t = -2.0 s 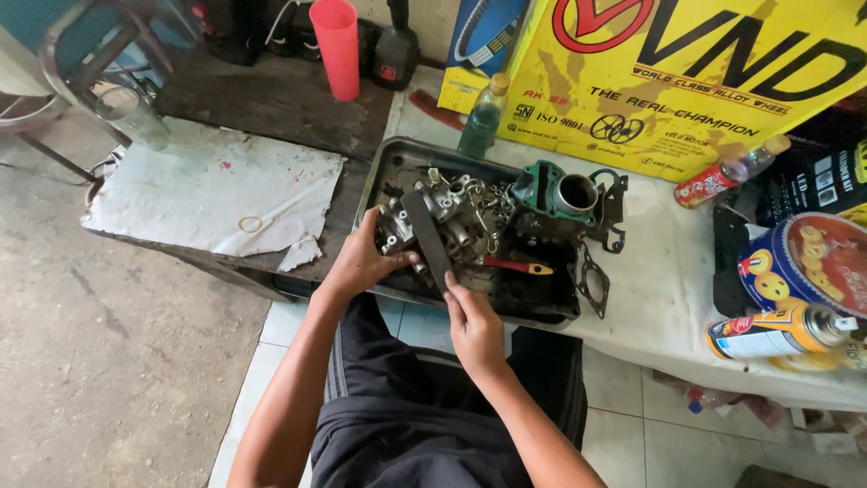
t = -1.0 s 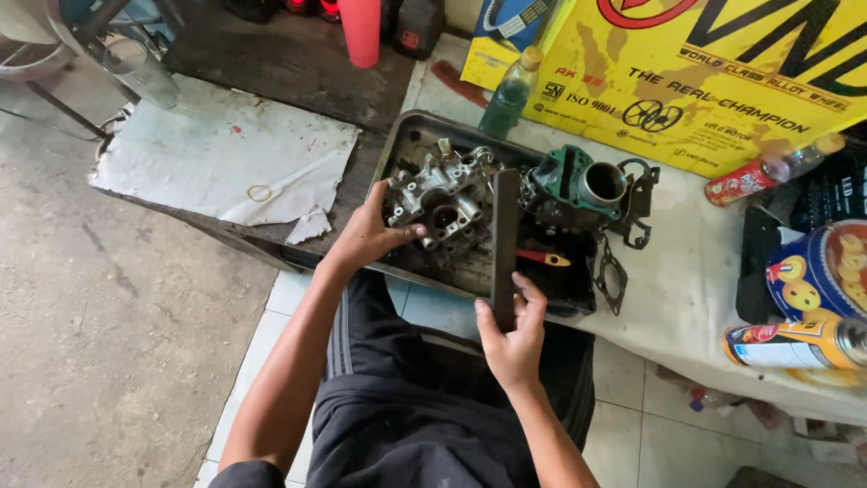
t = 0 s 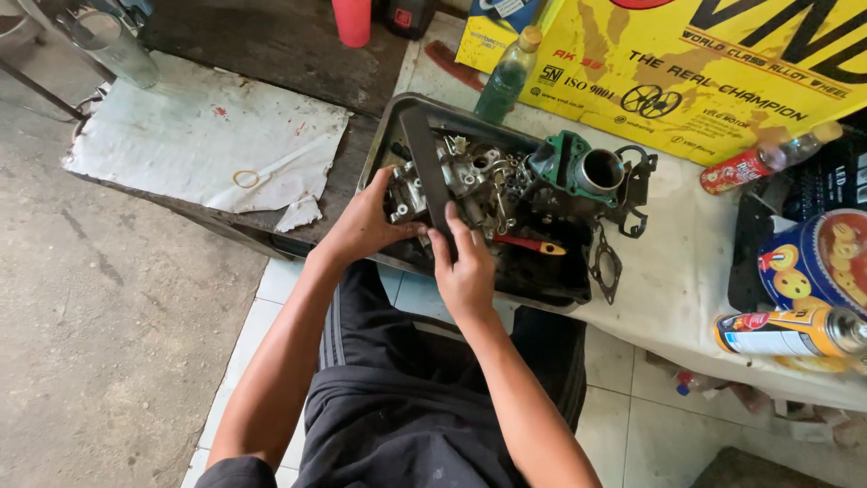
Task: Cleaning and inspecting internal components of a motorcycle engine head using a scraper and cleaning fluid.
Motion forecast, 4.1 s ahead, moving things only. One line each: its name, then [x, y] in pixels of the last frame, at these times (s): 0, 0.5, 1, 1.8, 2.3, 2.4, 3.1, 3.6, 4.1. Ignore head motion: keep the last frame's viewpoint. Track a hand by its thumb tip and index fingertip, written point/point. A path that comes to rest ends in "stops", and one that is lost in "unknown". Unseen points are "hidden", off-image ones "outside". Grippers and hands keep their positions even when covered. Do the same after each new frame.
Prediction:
dark wire brush: [429, 176] [435, 178] [436, 201] [436, 224] [427, 170] [429, 185] [437, 195] [445, 220] [431, 182]
right hand: [429, 232]/[445, 211] [430, 243]/[447, 212] [430, 265]/[446, 236] [434, 283]/[451, 252] [431, 240]/[446, 208] [435, 255]/[449, 228] [440, 260]/[458, 228] [449, 280]/[464, 249] [434, 250]/[451, 217]

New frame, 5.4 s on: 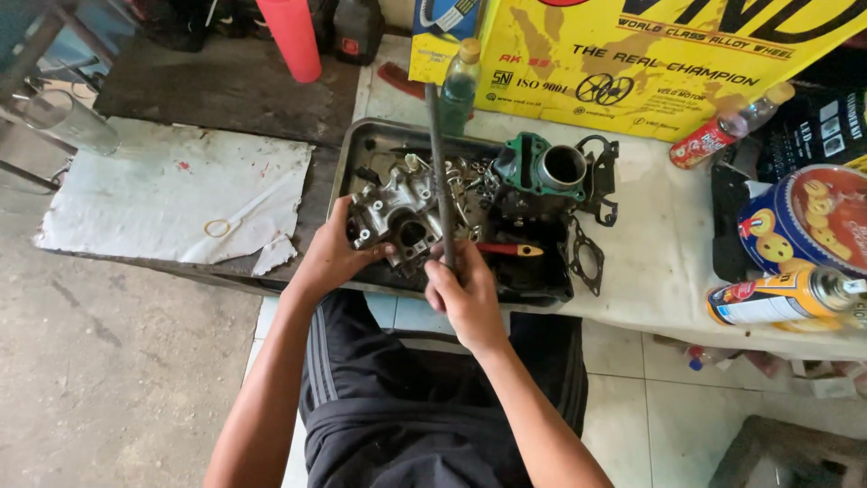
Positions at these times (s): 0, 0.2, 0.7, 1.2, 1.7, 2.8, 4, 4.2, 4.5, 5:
dark wire brush: [442, 183] [456, 171] [411, 181] [431, 181] [416, 156] [417, 192] [400, 193] [400, 191] [377, 194] [391, 191]
silver engine cylinder head: [404, 220] [404, 220] [399, 219] [399, 216] [399, 219] [394, 217] [388, 217] [381, 227] stops
left hand: [392, 251]/[360, 200] [397, 254]/[365, 200] [395, 253]/[364, 202] [394, 254]/[364, 203] [394, 256]/[363, 205] [392, 242]/[357, 204] [378, 223]/[347, 211] [370, 222]/[341, 215] [364, 221]/[343, 219] [361, 223]/[343, 221]
right hand: [428, 263]/[427, 251] [420, 256]/[420, 238] [403, 272]/[399, 258] [423, 261]/[421, 251] [406, 232]/[442, 218] [432, 251]/[440, 223] [434, 241]/[445, 217] [436, 238]/[443, 211] [415, 230]/[416, 200] [444, 205]/[438, 187]

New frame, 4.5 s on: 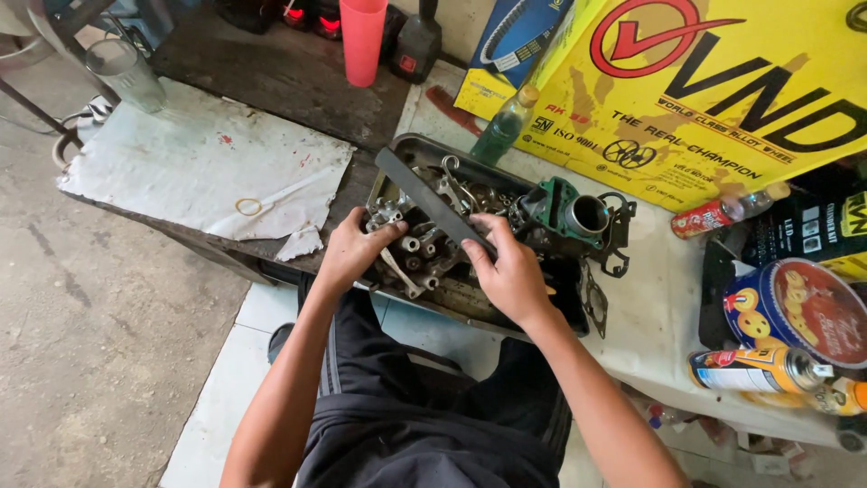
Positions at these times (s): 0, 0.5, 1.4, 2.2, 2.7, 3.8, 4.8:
dark wire brush: [433, 205] [446, 205] [420, 200] [487, 216] [497, 232] [492, 225] [512, 261]
silver engine cylinder head: [417, 240] [418, 237] [415, 246] [418, 241] [424, 238] [438, 234] [441, 243]
left hand: [407, 227]/[380, 220] [405, 227]/[380, 222] [401, 229]/[379, 226] [403, 229]/[379, 222] [415, 236]/[380, 222] [434, 229]/[396, 194] [448, 244]/[417, 200]
right hand: [462, 245]/[469, 218] [494, 228]/[490, 210] [454, 232]/[451, 217] [541, 235]/[539, 225] [481, 300]/[478, 289] [523, 273]/[518, 231] [552, 294]/[544, 264]

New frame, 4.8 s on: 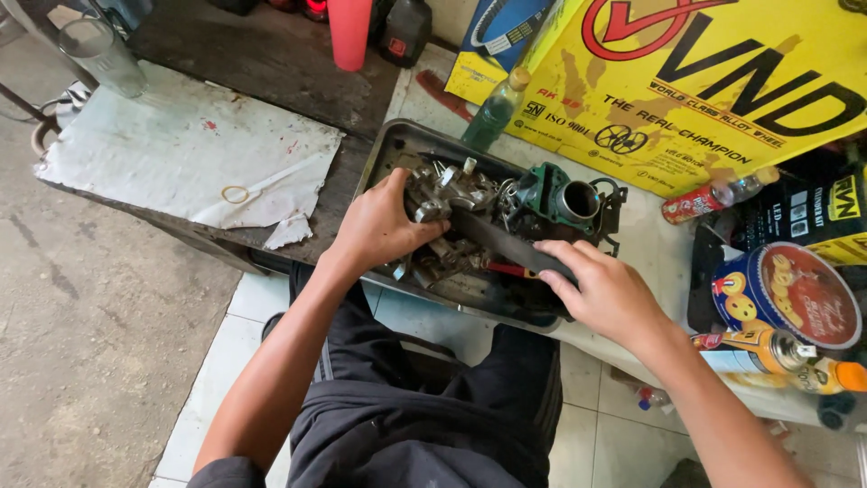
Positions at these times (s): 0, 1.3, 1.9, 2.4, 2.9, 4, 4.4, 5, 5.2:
dark wire brush: [508, 245] [531, 215] [535, 218] [544, 220] [538, 218] [528, 221] [525, 229] [538, 214] [588, 198]
left hand: [443, 228]/[412, 184] [451, 240]/[437, 181] [450, 241]/[445, 180] [447, 244]/[446, 183] [449, 242]/[447, 178] [442, 246]/[445, 182] [444, 239]/[446, 178] [442, 242]/[443, 178] [440, 233]/[437, 172]
right hand: [548, 279]/[541, 248] [570, 209]/[560, 204] [579, 208]/[562, 205] [584, 209]/[568, 207] [591, 211]/[575, 207] [567, 213]/[554, 201] [560, 222]/[548, 214] [591, 197]/[576, 191] [647, 209]/[631, 195]

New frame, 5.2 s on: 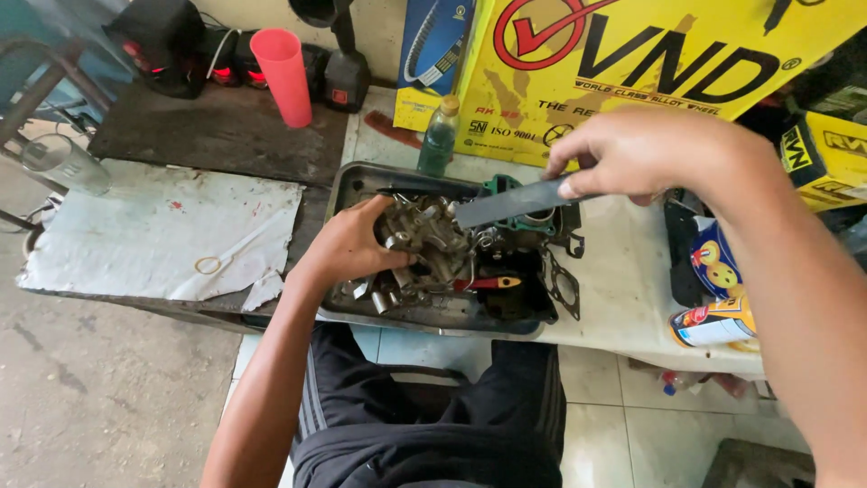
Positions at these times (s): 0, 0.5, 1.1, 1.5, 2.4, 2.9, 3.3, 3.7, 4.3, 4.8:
dark wire brush: [522, 201] [473, 243] [429, 281] [440, 271] [355, 294] [461, 261] [459, 256] [453, 239] [453, 211] [431, 197]
silver engine cylinder head: [412, 252] [396, 256] [362, 258] [377, 252] [377, 249] [380, 245] [386, 242] [383, 249] [389, 244] [392, 250]
left hand: [402, 262]/[389, 206] [392, 264]/[351, 223] [323, 249]/[320, 257] [338, 249]/[333, 269] [342, 261]/[349, 258] [350, 242]/[340, 260] [357, 239]/[359, 259] [371, 269]/[368, 291] [317, 241]/[312, 244] [360, 223]/[341, 218]
right hand: [574, 198]/[561, 189] [500, 287]/[500, 256] [437, 335]/[444, 302] [442, 318]/[449, 293] [382, 307]/[380, 292] [438, 310]/[449, 301] [433, 302]/[440, 296] [424, 278]/[438, 275] [439, 262]/[448, 251] [439, 245]/[441, 233]

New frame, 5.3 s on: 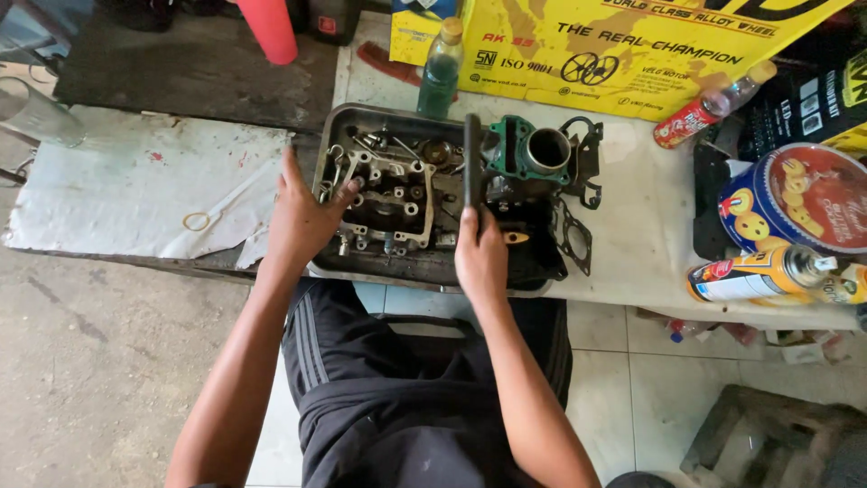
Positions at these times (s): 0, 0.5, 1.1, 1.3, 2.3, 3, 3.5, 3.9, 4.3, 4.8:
dark wire brush: [473, 169] [447, 199] [444, 171] [443, 211] [448, 198] [447, 181] [443, 196] [443, 177] [442, 180] [442, 212]
left hand: [353, 181]/[290, 149] [413, 228]/[415, 154] [406, 235]/[411, 161] [404, 233]/[410, 161] [408, 234]/[410, 160] [408, 234]/[409, 162] stops
right hand: [464, 209]/[467, 216] [443, 245]/[450, 218] [443, 211]/[448, 194] [442, 247]/[446, 227] [432, 242]/[451, 219] [440, 222]/[449, 201] [445, 239]/[446, 218] [448, 230]/[446, 209] [449, 226]/[445, 203] [447, 260]/[446, 236]

